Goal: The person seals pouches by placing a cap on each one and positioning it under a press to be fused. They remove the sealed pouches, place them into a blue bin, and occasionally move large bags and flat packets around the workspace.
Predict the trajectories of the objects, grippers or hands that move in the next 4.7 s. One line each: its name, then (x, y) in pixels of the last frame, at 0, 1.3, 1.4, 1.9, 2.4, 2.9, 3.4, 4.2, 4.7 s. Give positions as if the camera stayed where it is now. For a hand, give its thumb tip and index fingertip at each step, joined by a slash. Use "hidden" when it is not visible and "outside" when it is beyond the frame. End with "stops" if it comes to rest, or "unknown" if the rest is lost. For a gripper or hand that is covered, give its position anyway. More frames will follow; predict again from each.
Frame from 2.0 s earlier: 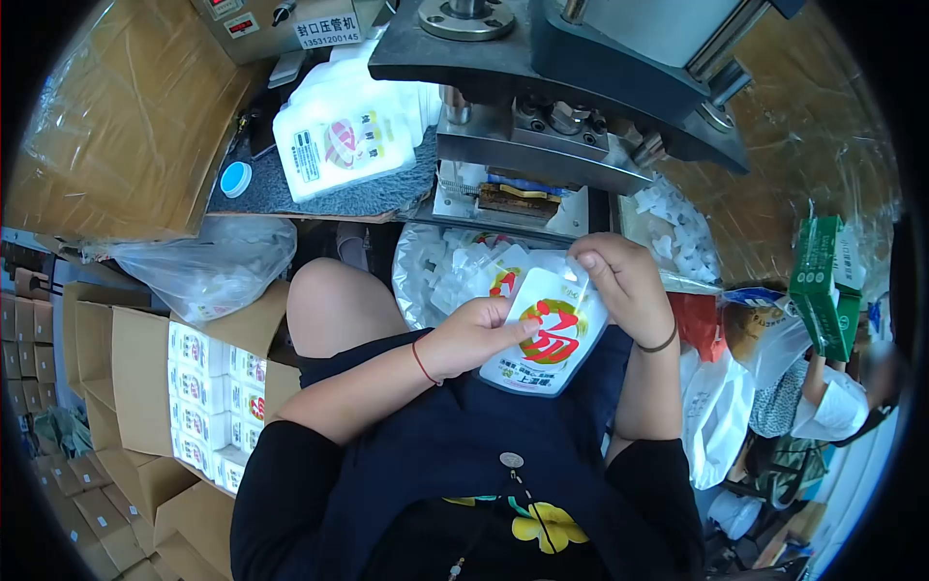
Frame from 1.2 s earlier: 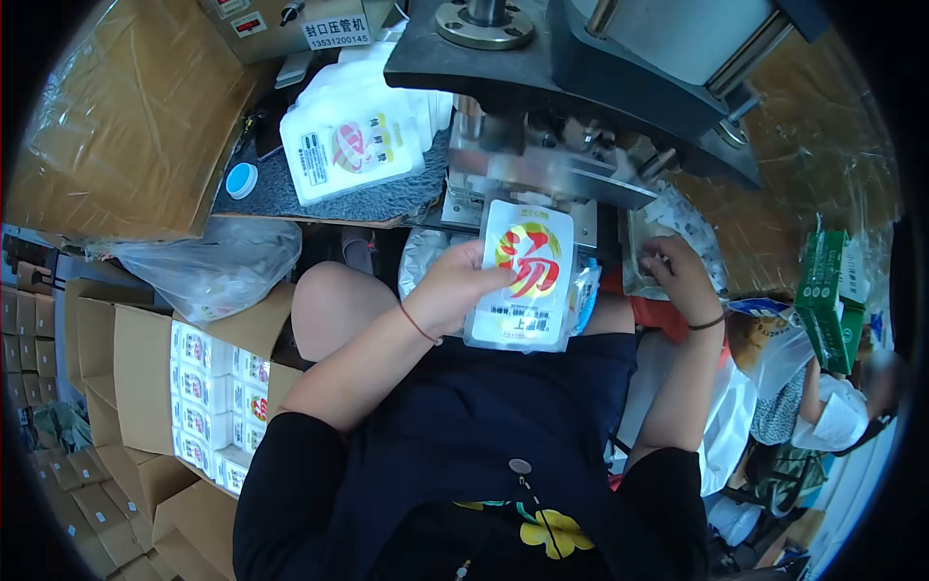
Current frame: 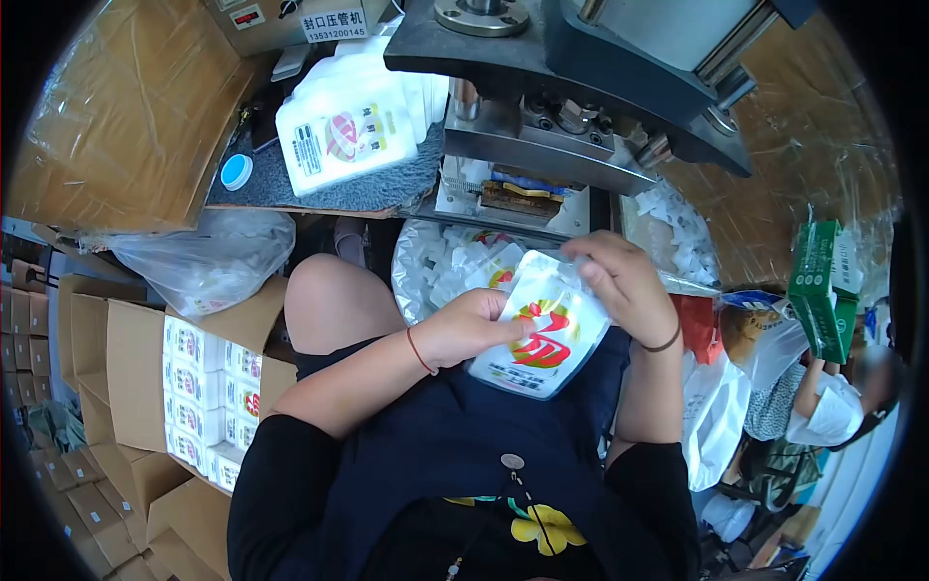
white printed pouch: (541, 327) (566, 306) hidden hidden hidden hidden hidden hidden hidden
white printed pouch: (345, 138) (515, 293) (528, 316) (545, 323) (581, 294) stops
white printed pouch: hidden (347, 135) (347, 135) (347, 135) (347, 135) (443, 257) (548, 337) (564, 265) (564, 265)
white printed pouch: hidden hidden hidden hidden hidden (347, 136) (347, 136) (353, 143) (492, 276)
white plastic spout cap: hidden (561, 237) (578, 258) (583, 255) hidden hidden hidden hidden hidden
white plastic spout cap: hidden hidden hidden hidden hidden (579, 247) (578, 269) (543, 236) (521, 216)
left hand: (533, 327)/(543, 327) (506, 292)/(506, 297) (523, 300)/(526, 310) (533, 321)/(544, 319) (444, 190)/(425, 158) (435, 263)/(439, 257) (537, 325)/(547, 331) (391, 203)/(391, 159) (472, 289)/(468, 286)
right hand: (585, 259)/(579, 246) (572, 238)/(573, 233) (586, 248)/(587, 246) (604, 244)/(606, 232) (644, 231)/(649, 209) (583, 255)/(584, 235) (582, 272)/(578, 257) (643, 211)/(654, 185) (622, 241)/(622, 225)

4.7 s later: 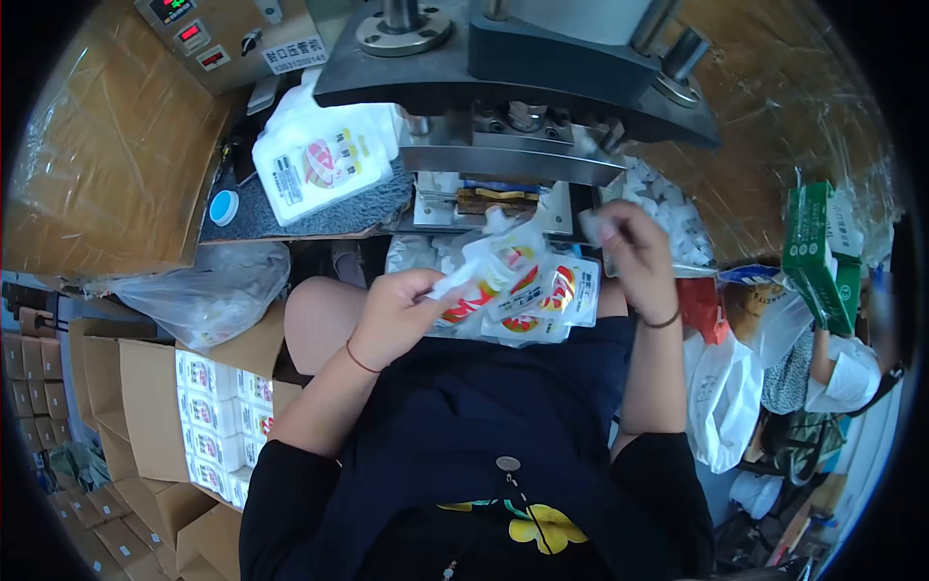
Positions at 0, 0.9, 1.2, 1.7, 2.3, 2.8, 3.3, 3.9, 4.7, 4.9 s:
white printed pouch: (472, 283) (498, 265) (498, 264) (498, 264) hidden hidden hidden hidden hidden hidden
white printed pouch: (324, 164) (324, 164) (330, 186) (473, 288) (523, 325) (504, 281) (501, 262) hidden hidden hidden
white printed pouch: hidden hidden hidden (316, 165) (316, 165) (316, 165) (317, 177) (496, 314) (498, 265) (498, 265)
white printed pouch: hidden hidden hidden hidden hidden hidden hidden (311, 171) (311, 167) (345, 231)
white plastic spout cap: hidden hidden (642, 206) (534, 232) (548, 262) (510, 202) hidden hidden hidden hidden
white plastic spout cap: hidden hidden hidden hidden hidden hidden (655, 229) (529, 249) hidden hidden
left hand: (455, 298)/(452, 295) (476, 251)/(479, 235) (363, 221)/(359, 190) (471, 293)/(465, 290) (515, 324)/(528, 319) (497, 288)/(510, 271) (359, 207)/(343, 167) (489, 307)/(492, 310) (376, 195)/(345, 158) (364, 252)/(356, 216)
right hand: (600, 232)/(599, 216) (625, 217)/(621, 200) (641, 218)/(644, 203) (541, 236)/(537, 229) (557, 265)/(549, 254) (624, 235)/(631, 226) (655, 234)/(656, 221) (533, 246)/(529, 227) (633, 226)/(637, 208) (639, 229)/(645, 210)

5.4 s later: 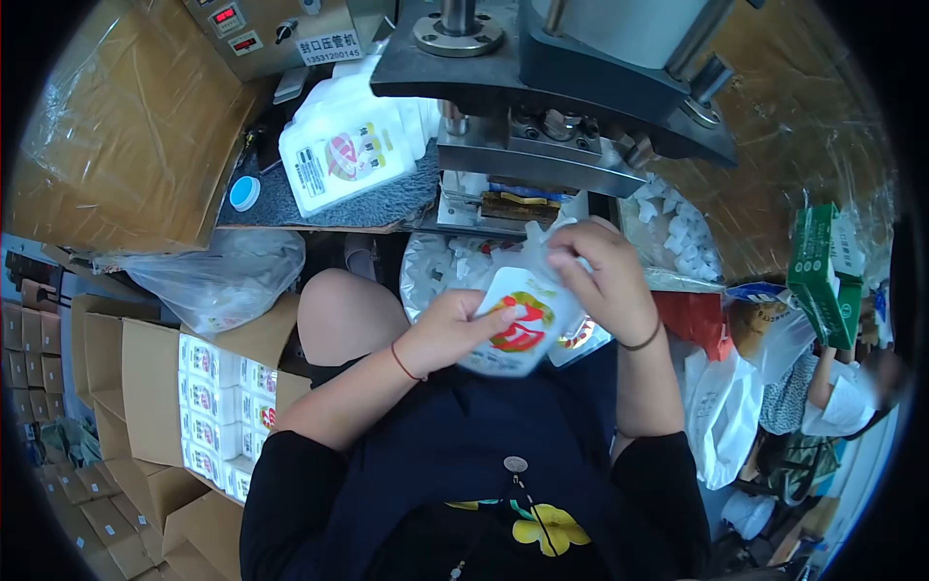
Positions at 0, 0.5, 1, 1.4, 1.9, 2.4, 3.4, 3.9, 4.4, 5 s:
white printed pouch: (518, 321) (521, 266) (518, 269) (518, 269) hidden hidden hidden hidden hidden hidden
white printed pouch: (347, 157) (347, 157) (386, 218) (499, 289) (529, 300) (518, 268) hidden hidden hidden hidden
white printed pouch: hidden hidden (344, 155) (344, 155) (344, 155) (352, 166) (526, 299) (516, 268) hidden hidden
white printed pouch: hidden hidden hidden hidden hidden hidden (352, 167) (379, 189) (509, 298) (518, 266)
white plastic spout cap: hidden hidden (657, 233) (559, 246) (545, 223) hidden hidden hidden hidden hidden
white plastic spout cap: hidden hidden hidden hidden hidden hidden hidden (619, 245) (542, 243) hidden
left hand: (513, 317)/(519, 317) (516, 272)/(528, 260) (396, 231)/(397, 204) (490, 293)/(485, 294) (524, 309)/(537, 294) (392, 201)/(377, 158) (524, 302)/(535, 286) (396, 221)/(391, 182) (505, 300)/(498, 301) (516, 259)/(524, 244)
right hand: (552, 257)/(558, 245) (644, 233)/(642, 213) (657, 238)/(655, 227) (559, 264)/(559, 239) (644, 229)/(640, 209) (653, 224)/(655, 208) (637, 234)/(636, 224) (612, 256)/(614, 231) (550, 247)/(553, 236) (644, 236)/(646, 217)

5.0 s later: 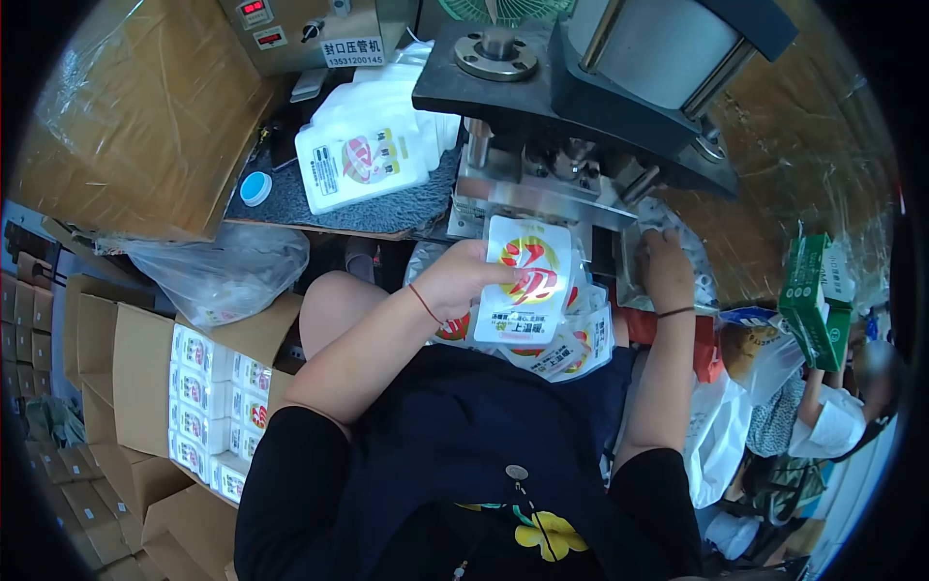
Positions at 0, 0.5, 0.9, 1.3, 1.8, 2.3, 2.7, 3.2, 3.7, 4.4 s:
white printed pouch: (363, 158) (408, 230) (518, 303) (528, 297) (521, 273) (521, 273) hidden hidden hidden hidden
white printed pouch: hidden (377, 179) (377, 179) (377, 179) (398, 209) (516, 318) (529, 305) (522, 282) (522, 282) hidden
white printed pouch: hidden hidden hidden hidden (364, 158) (364, 158) (364, 158) (375, 180) (510, 306) (536, 316)
white plastic spout cap: hidden hidden (549, 254) (538, 220) hidden hidden hidden hidden hidden hidden
white plastic spout cap: hidden hidden hidden hidden (664, 263) (555, 258) (544, 228) hidden hidden hidden
left hand: (523, 274)/(531, 259) (394, 248)/(396, 226) (501, 303)/(500, 304) (522, 293)/(532, 281) (406, 229)/(407, 197) (509, 315)/(505, 316) (525, 307)/(535, 291) (400, 225)/(407, 191) (506, 312)/(493, 308) (526, 324)/(539, 313)
right hand: (644, 258)/(647, 241) (644, 261)/(643, 243) (561, 267)/(563, 252) (660, 270)/(667, 257) (663, 271)/(672, 250) (549, 260)/(556, 250) (636, 253)/(644, 239) (642, 260)/(641, 245) (561, 272)/(567, 264) (643, 257)/(644, 245)

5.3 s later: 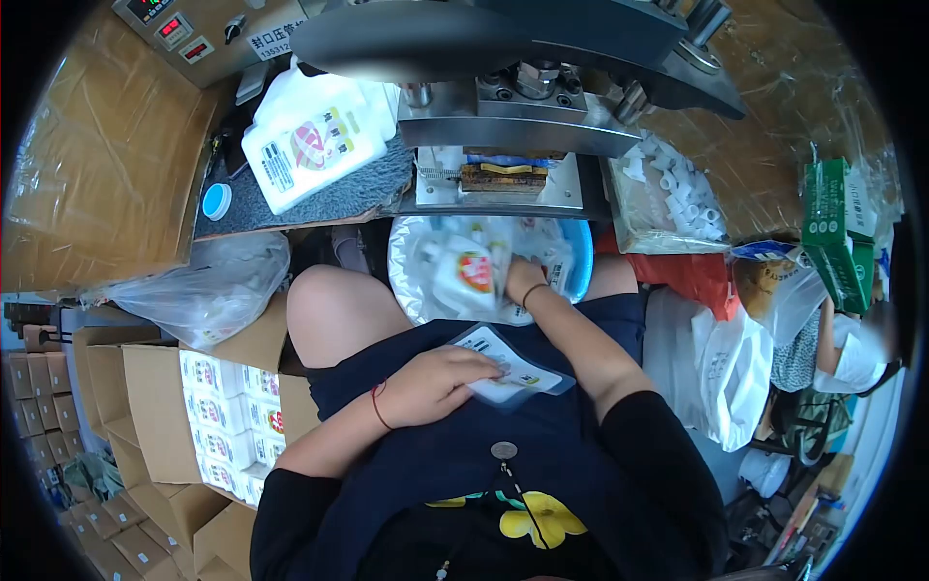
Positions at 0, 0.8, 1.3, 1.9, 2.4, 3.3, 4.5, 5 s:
white printed pouch: (504, 366) (532, 317) (503, 243) (503, 245) hidden hidden hidden hidden
white printed pouch: (314, 147) (314, 147) (314, 147) (373, 209) (529, 310) (507, 244) hidden hidden
white printed pouch: hidden hidden hidden (307, 148) (307, 148) (325, 171) (506, 241) (506, 242)
white printed pouch: hidden hidden hidden hidden hidden hidden (309, 147) (419, 230)
white plastic spout cap: hidden hidden hidden (589, 221) (558, 237) hidden hidden hidden
left hand: (471, 381)/(496, 373) (517, 312)/(528, 317) (498, 242)/(508, 228) (358, 236)/(365, 217) (517, 289)/(530, 297) (372, 208)/(364, 167) (477, 210)/(471, 194) (397, 236)/(405, 237)
right hand: (500, 269)/(500, 264) (570, 248)/(558, 239) (633, 191)/(631, 167) (595, 232)/(597, 221) (560, 237)/(561, 228) (666, 188)/(669, 170) (645, 196)/(641, 179) (628, 215)/(624, 197)

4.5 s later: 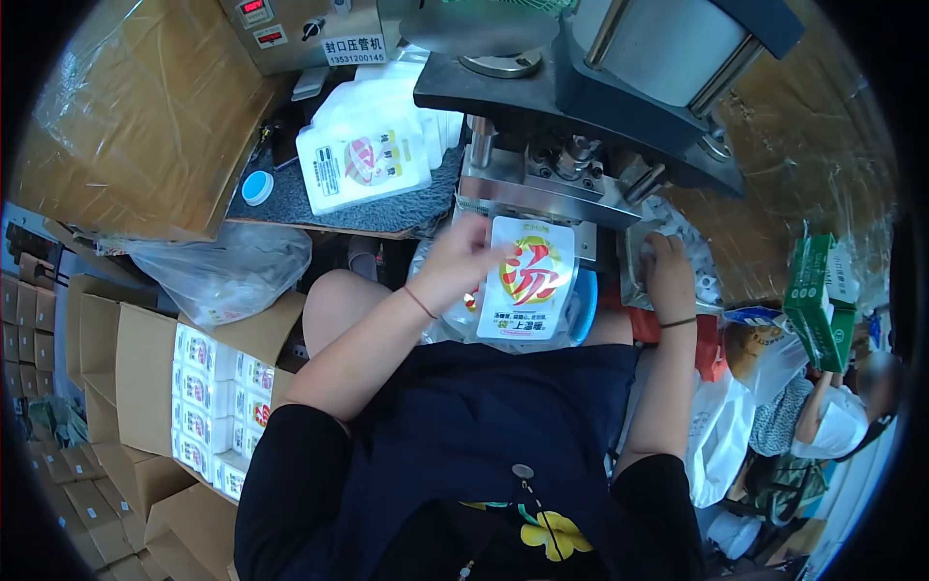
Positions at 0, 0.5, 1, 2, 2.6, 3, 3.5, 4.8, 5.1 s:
white printed pouch: (364, 160) (453, 255) (548, 348) (528, 282) hidden hidden hidden hidden hidden
white printed pouch: hidden (379, 179) (379, 179) (451, 245) (548, 334) (529, 282) (528, 281) hidden hidden
white printed pouch: hidden hidden hidden (364, 159) (364, 159) (364, 159) (424, 226) (528, 285) (528, 285)
white printed pouch: hidden hidden hidden hidden hidden hidden (385, 182) (403, 205) (461, 262)
white plastic spout cap: hidden (629, 267) (579, 286) hidden hidden hidden hidden hidden hidden
white plastic spout cap: hidden hidden hidden (600, 275) (578, 272) hidden hidden hidden hidden
white plastic spout cap: hidden hidden hidden hidden hidden hidden hidden (668, 247) (583, 271)
left hand: (504, 247)/(500, 232) (433, 257)/(438, 259) (545, 342)/(552, 344) (429, 261)/(441, 256) (539, 332)/(550, 324) (517, 270)/(519, 253) (395, 242)/(402, 217) (407, 237)/(409, 193) (456, 274)/(456, 265)
right hand: (651, 256)/(650, 240) (635, 270)/(634, 254) (584, 284)/(581, 280) (599, 268)/(599, 262) (615, 255)/(616, 245) (645, 251)/(649, 240) (630, 258)/(630, 255) (665, 249)/(675, 238) (581, 273)/(587, 264)

